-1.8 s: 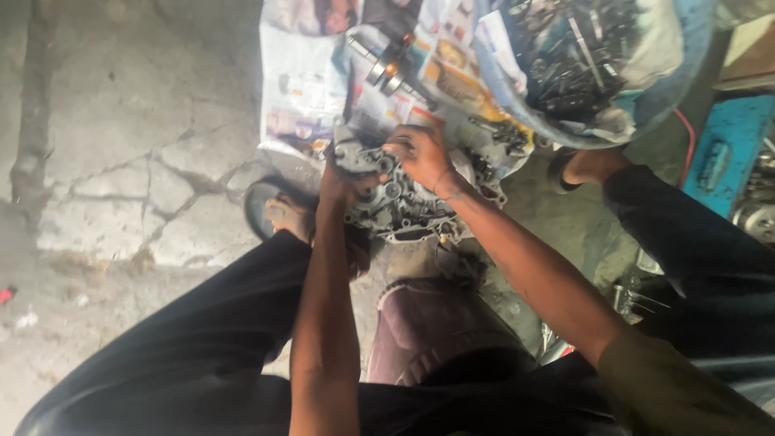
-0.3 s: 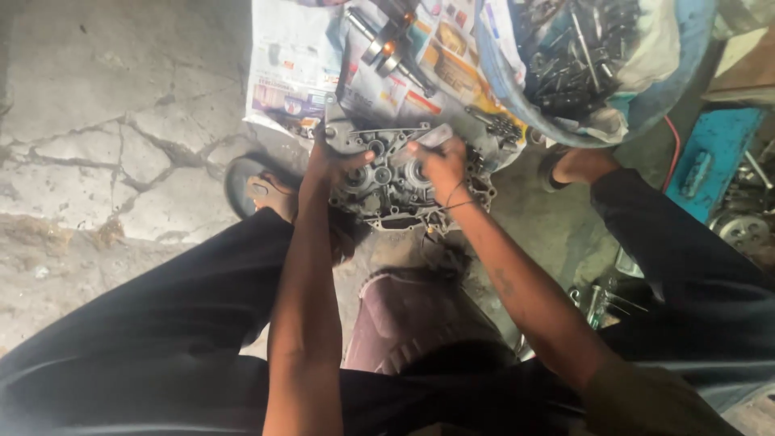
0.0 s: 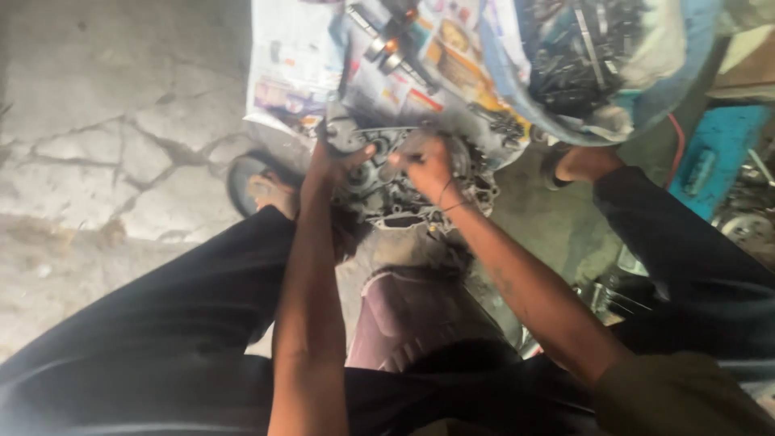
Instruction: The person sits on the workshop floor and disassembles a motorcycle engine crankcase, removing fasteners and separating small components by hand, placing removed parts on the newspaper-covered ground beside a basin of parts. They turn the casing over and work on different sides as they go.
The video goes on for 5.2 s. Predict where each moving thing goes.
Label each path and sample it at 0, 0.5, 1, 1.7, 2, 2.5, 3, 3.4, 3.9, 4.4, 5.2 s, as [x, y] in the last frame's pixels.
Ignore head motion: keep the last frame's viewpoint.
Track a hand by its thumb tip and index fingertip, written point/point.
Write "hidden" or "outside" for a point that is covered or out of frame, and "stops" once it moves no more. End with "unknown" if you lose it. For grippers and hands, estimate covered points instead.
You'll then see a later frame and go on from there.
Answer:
flat metal scraper blade: [403, 153] [403, 176] [459, 189] [468, 213] [465, 208] [432, 221] [430, 217] [412, 219] [388, 226] [472, 201] [444, 225]
right hand: [394, 151]/[404, 148] [393, 185]/[398, 181] [446, 191]/[453, 194] [461, 209]/[466, 214] [459, 205]/[465, 211] [430, 213]/[439, 217] [428, 223]/[420, 224] [400, 213]/[409, 227] [384, 226]/[384, 225] [472, 204]/[471, 192] [446, 239]/[441, 213]

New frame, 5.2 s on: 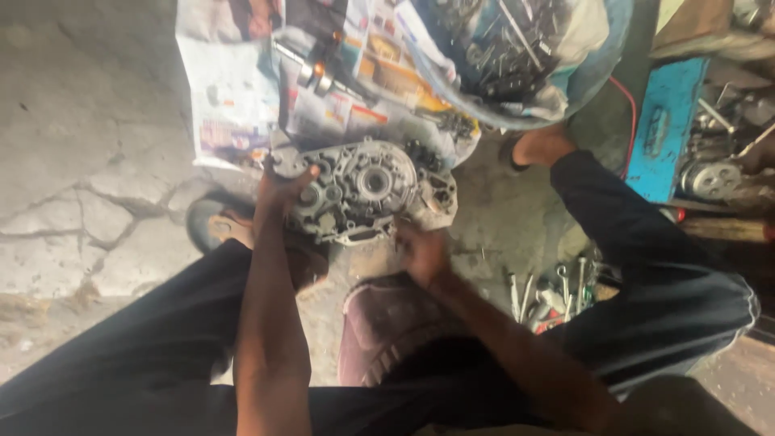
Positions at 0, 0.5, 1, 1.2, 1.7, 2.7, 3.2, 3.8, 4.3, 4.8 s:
grey aluminium engine crankcase half: [362, 189] [364, 190] [367, 192] [359, 190] [354, 186] [352, 184] [353, 190] [346, 188] [346, 186] [353, 191]
flat metal scraper blade: [406, 225] [408, 226] [436, 172] [431, 183] [417, 161] [410, 164] [417, 170] [406, 161] [403, 155] [410, 155]
left hand: [318, 170]/[282, 153] [315, 174]/[283, 160] [382, 167]/[333, 135] [390, 174]/[337, 132] [393, 186]/[346, 130] [390, 191]/[350, 134] [390, 189]/[348, 134] [388, 188]/[345, 131] [389, 189]/[345, 133] [390, 194]/[343, 135]
right hand: [411, 239]/[401, 215] [411, 230]/[405, 221] [423, 172]/[423, 164] [428, 185]/[419, 173] [422, 175]/[409, 154] [411, 182]/[400, 160] [408, 182]/[402, 164] [398, 175]/[392, 157] stops

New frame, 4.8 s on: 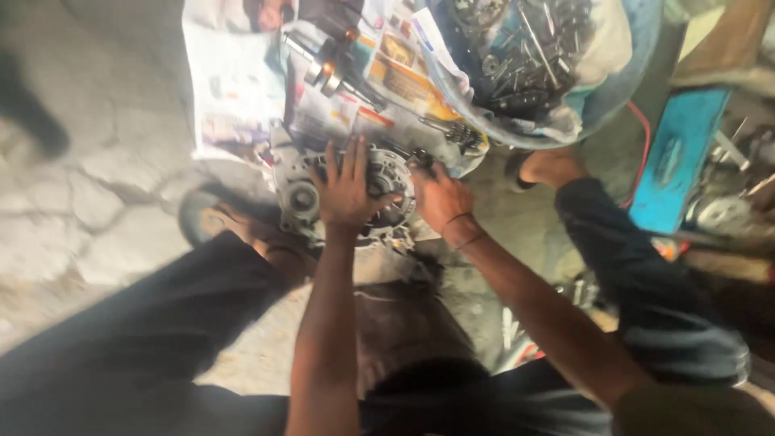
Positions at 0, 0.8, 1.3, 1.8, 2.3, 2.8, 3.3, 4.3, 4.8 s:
flat metal scraper blade: [420, 163] [421, 172] [423, 163] [415, 154] [430, 171] [419, 161] [414, 153] [413, 153] [427, 220]
right hand: [411, 182]/[405, 162] [419, 183]/[412, 166] [413, 165]/[408, 155] [408, 171]/[401, 155] [422, 190]/[411, 165] [408, 179]/[400, 159] [402, 165]/[396, 147] [402, 169]/[397, 147] [424, 233]/[429, 215]

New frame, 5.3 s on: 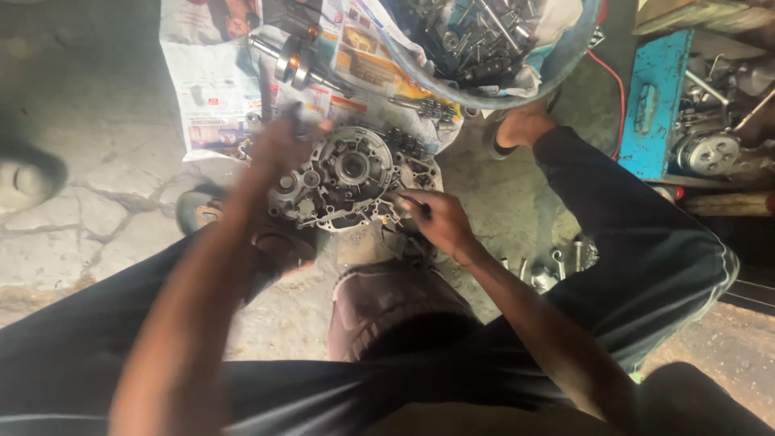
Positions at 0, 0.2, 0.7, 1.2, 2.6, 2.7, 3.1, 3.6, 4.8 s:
grey aluminium engine crankcase half: [345, 178] [353, 179] [339, 177] [331, 178] [343, 182] [344, 180] [341, 182] [351, 195] [352, 204]
flat metal scraper blade: [413, 202] [400, 200] [390, 223] hidden hidden hidden hidden hidden hidden
left hand: [331, 126]/[297, 102] [266, 133]/[222, 77] [235, 106]/[158, 54] [237, 128]/[178, 78] [276, 148]/[260, 160] [276, 146]/[259, 159] [275, 146]/[260, 156] [264, 162]/[265, 172] [351, 221]/[340, 165]
right hand: [405, 204]/[403, 189] [392, 198]/[389, 186] [382, 222]/[382, 207] [345, 216]/[342, 196] [401, 151]/[404, 158] [399, 149]/[406, 157] [382, 172]/[398, 158] [405, 168]/[412, 163] [398, 162]/[395, 170]

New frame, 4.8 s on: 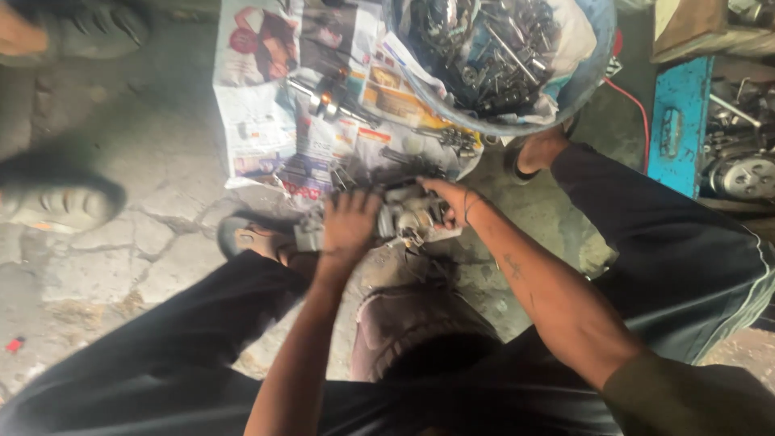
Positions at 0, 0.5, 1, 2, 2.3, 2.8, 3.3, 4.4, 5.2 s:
grey aluminium engine crankcase half: [378, 219] [362, 211] [360, 212] [356, 211] [356, 210] [356, 209] [355, 211] [349, 211] [347, 210]
flat metal scraper blade: hidden [419, 177] [388, 211] [372, 216] [375, 217] [375, 223] [371, 222] stops
left hand: [377, 234]/[366, 182] [374, 232]/[342, 172] [369, 230]/[332, 180] [369, 225]/[337, 181] [371, 225]/[339, 173] [369, 227]/[337, 177] [366, 224]/[335, 170] [360, 226]/[334, 179] [364, 221]/[335, 178]
right hand: [421, 179]/[418, 187] [415, 193]/[405, 172] [380, 215]/[378, 208] [369, 224]/[369, 213] [375, 233]/[371, 219] [371, 237]/[370, 223] [371, 233]/[368, 223] [368, 228]/[367, 219] [367, 224]/[367, 221]

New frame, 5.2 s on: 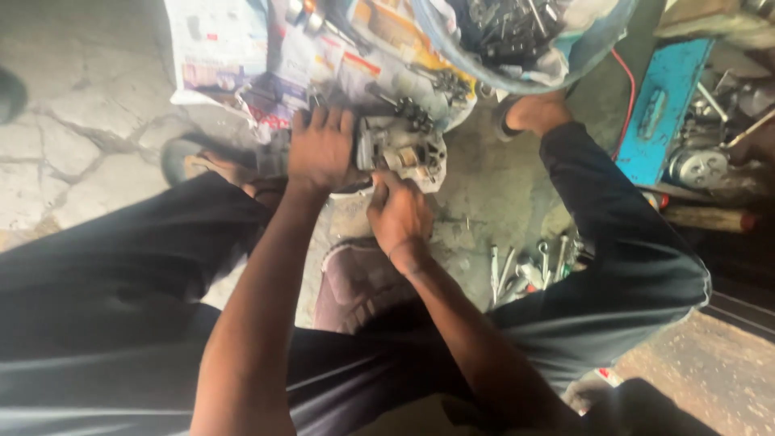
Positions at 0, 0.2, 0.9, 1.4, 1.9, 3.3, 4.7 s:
flat metal scraper blade: [379, 168] [381, 150] [383, 147] [386, 146] [386, 150] [397, 145] [392, 139]
left hand: [370, 169]/[346, 115] [374, 168]/[349, 114] [372, 171]/[349, 117] [379, 168]/[347, 119] [373, 166]/[347, 118] [385, 171]/[352, 119] [388, 165]/[353, 121]
right hand: [380, 174]/[378, 170] [378, 166]/[377, 165] [380, 157]/[382, 149] [384, 156]/[385, 154] [382, 162]/[383, 155] [397, 155]/[396, 141] [393, 143]/[395, 135]

